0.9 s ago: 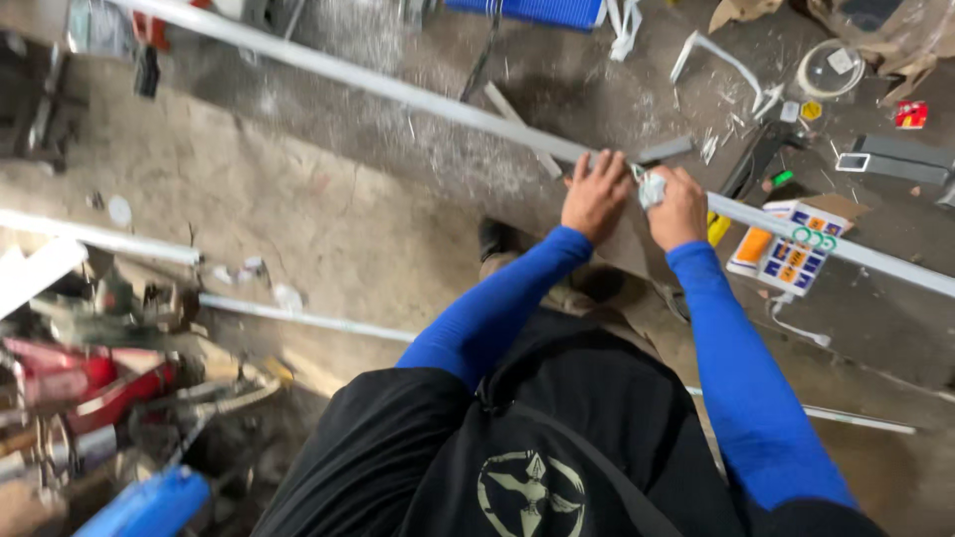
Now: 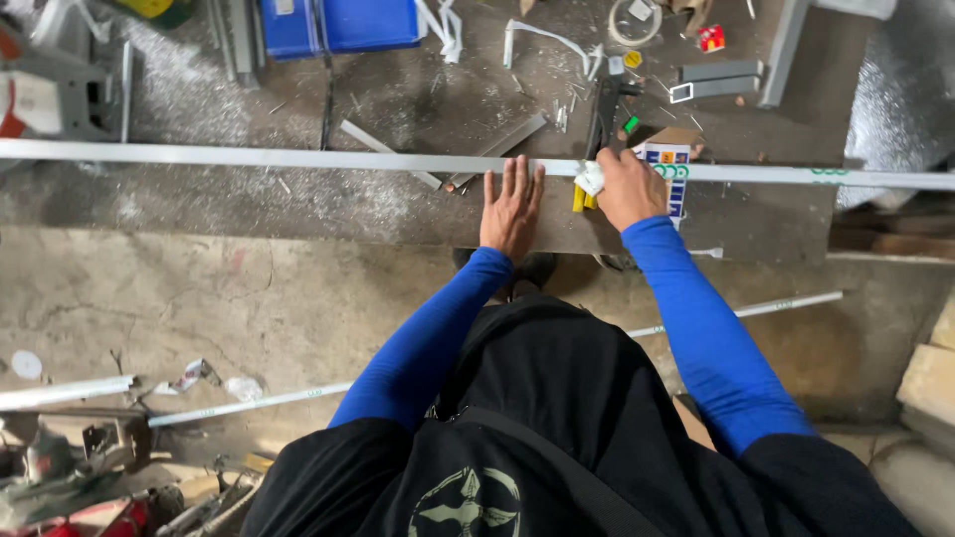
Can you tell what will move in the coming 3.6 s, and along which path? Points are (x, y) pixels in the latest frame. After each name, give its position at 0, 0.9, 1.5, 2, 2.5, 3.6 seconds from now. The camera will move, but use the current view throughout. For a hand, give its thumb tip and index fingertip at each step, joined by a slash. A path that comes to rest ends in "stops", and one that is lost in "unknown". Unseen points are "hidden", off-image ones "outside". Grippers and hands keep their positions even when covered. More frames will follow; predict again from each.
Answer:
long aluminium strip: (448, 164) (508, 177) (555, 175) (572, 176) (594, 177) (602, 187)
crumpled white protective film: (591, 179) (744, 173) (785, 195) outside (856, 201) outside
left hand: (528, 203)/(536, 166) (621, 219)/(636, 187) (671, 214)/(686, 172) (686, 212)/(687, 173) (775, 210)/(808, 182) (775, 203)/(802, 183)
right hand: (605, 180)/(609, 167) (719, 171)/(753, 159) (792, 190)/(796, 189) outside (861, 210)/(892, 193) outside

